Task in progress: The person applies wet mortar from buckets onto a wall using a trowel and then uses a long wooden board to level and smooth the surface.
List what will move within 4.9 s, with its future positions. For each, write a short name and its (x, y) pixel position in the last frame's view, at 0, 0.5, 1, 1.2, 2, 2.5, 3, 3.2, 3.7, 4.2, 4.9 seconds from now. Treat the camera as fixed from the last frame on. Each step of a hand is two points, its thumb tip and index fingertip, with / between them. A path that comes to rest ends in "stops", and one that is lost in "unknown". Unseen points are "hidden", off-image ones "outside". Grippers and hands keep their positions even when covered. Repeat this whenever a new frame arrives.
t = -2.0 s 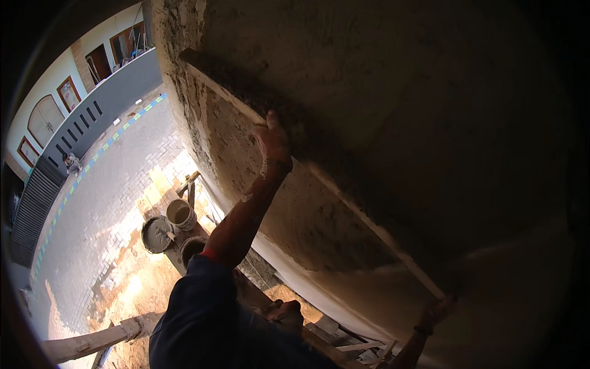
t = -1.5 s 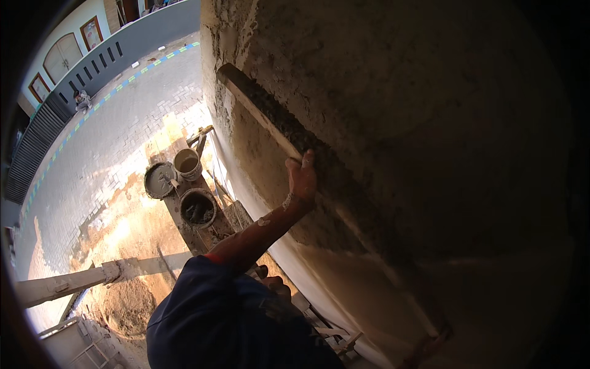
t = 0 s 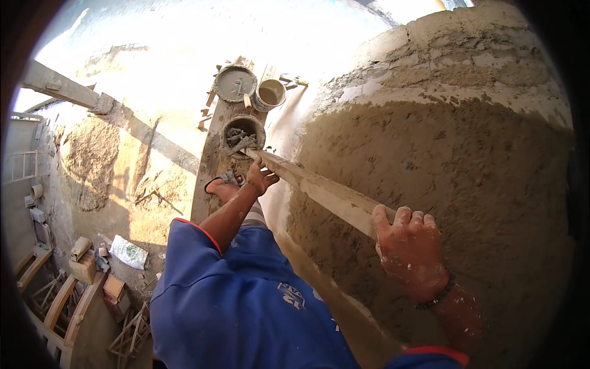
long wooden screed board: (315, 187) (346, 249) (347, 225) (368, 211) (401, 197) (407, 203) (449, 189) (445, 194) (447, 209) (443, 216) (467, 209)
left hand: (259, 156)/(271, 163) (299, 187)/(301, 194) (339, 200)/(338, 186) (375, 196)/(365, 188) (421, 180)/(412, 168) (425, 184)/(416, 173) (474, 145)/(461, 132) (467, 148)/(454, 137) (473, 172)/(467, 165) (466, 164)/(456, 158) (494, 141)/(494, 137)
right hand: (394, 235)/(393, 213) (438, 360)/(454, 334) (342, 350)/(352, 348) (332, 329)/(342, 328) (347, 312)/(359, 315) (354, 319)/(367, 322) (378, 308)/(390, 313) (378, 312)/(389, 316) (370, 334)/(380, 338) (374, 327)/(387, 331) (389, 321)/(404, 326)

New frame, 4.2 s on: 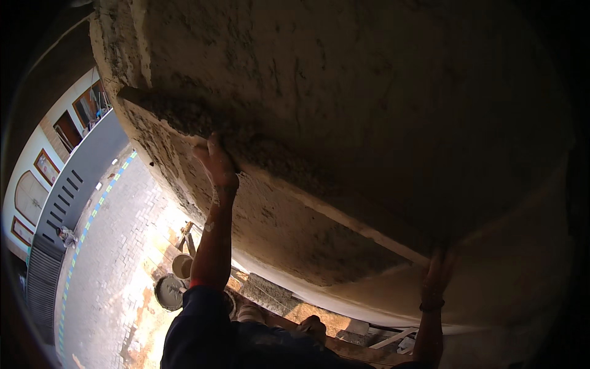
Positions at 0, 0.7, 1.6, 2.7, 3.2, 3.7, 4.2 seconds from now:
long wooden screed board: (275, 175) (258, 145) (271, 126) (279, 71) (281, 201) (268, 145) (290, 20)
left hand: (211, 136)/(212, 143) (181, 94)/(183, 90) (199, 81)/(195, 101) (194, 30)/(184, 52) (253, 182)/(236, 187) (227, 113)/(208, 123) outside/(176, 8)
right hand: (425, 264)/(437, 248) (419, 251)/(436, 233) (446, 243)/(464, 228) (475, 215)/(492, 194) (423, 274)/(433, 260) (430, 261)/(447, 249) (478, 201)/(504, 183)

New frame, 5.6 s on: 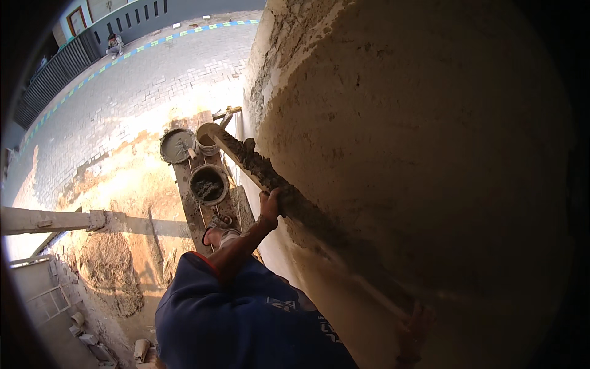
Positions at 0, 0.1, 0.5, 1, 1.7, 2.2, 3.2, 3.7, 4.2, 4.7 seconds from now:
long wooden screed board: (300, 214) (292, 220) (287, 221) (249, 189) (238, 188) (259, 193) (287, 222) (288, 223) (319, 189) (391, 154)
left hand: (277, 188)/(278, 190) (270, 192)/(274, 195) (245, 193)/(255, 192) (217, 189)/(235, 190) (228, 187)/(239, 180) (217, 185)/(216, 186) (239, 194)/(245, 198) (251, 179)/(259, 181) (300, 146)/(295, 145) (390, 112)/(374, 108)
right hand: (401, 325)/(419, 304) (408, 324)/(425, 302) (430, 298)/(435, 268) (275, 192)/(264, 175) (279, 195)/(265, 175) (271, 188)/(259, 165) (433, 285)/(420, 227) (396, 332)/(405, 316) (376, 326)/(388, 319) (399, 320)/(412, 320)

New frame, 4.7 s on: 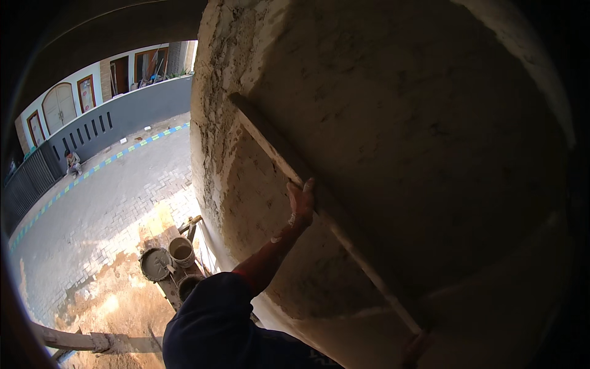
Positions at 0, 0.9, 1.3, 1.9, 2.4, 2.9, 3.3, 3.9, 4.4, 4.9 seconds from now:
long wooden screed board: (327, 212) (399, 94) (371, 156) (505, 170) (304, 187) (278, 237) (279, 247) (282, 201) (286, 223) (295, 197)
left hand: (310, 180)/(299, 183) (340, 17)/(329, 21) (331, 72)/(328, 81) (343, 13)/(339, 16) (276, 140)/(271, 147) (263, 209)/(257, 215) (266, 223)/(261, 225) (267, 173)/(258, 177) (272, 197)/(265, 199) (278, 169)/(267, 173)
right hand: (414, 335)/(426, 328) (462, 275)/(480, 269) (450, 302)/(465, 296) (516, 253)/(527, 233) (427, 309)/(436, 297) (377, 327)/(391, 318) (366, 332)/(379, 324) (375, 315)/(391, 310) (378, 322)/(390, 313) (382, 313)/(401, 306)

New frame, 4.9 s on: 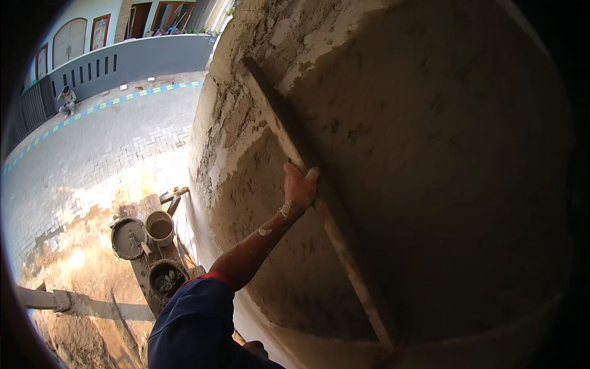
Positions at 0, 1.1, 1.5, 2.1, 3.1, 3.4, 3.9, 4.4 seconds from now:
long wooden screed board: (324, 208) (344, 204) (353, 192) (444, 130) (532, 152) (464, 176) (339, 220) (273, 255)
left hand: (319, 169)/(299, 169) (347, 166)/(324, 161) (350, 148)/(326, 150) (432, 58)/(397, 51) (477, 24)/(469, 14) (439, 64)/(432, 75) (329, 171)/(310, 173) (259, 223)/(254, 224)
right hand: (385, 346)/(403, 341) (394, 350)/(413, 345) (403, 347)/(423, 341) (443, 334)/(464, 328) (508, 320)/(523, 312) (467, 340)/(486, 336) (400, 355)/(418, 351) (339, 349)/(351, 346)

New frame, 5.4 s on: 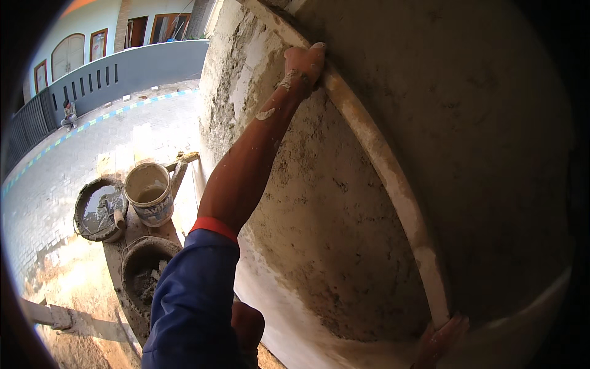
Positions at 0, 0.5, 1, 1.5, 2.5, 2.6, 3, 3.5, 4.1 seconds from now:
long wooden screed board: (369, 134) (321, 207) (417, 112) (371, 170) (351, 191) (327, 213) (290, 242) (277, 263) (286, 233)
left hand: (323, 53)/(303, 67) (301, 163)/(288, 168) (382, 20)/(348, 27) (362, 106)/(334, 109) (320, 110)/(311, 121) (296, 148)/(284, 154) (268, 205)/(263, 208) (262, 236)/(256, 238) (274, 202)/(265, 204)
right hand: (433, 325)/(455, 316) (409, 347)/(424, 338) (432, 325)/(457, 318) (417, 345)/(433, 338) (424, 347)/(448, 340) (412, 348)/(429, 340) (374, 358)/(386, 345) (353, 356)/(363, 349) (361, 350)/(374, 344)

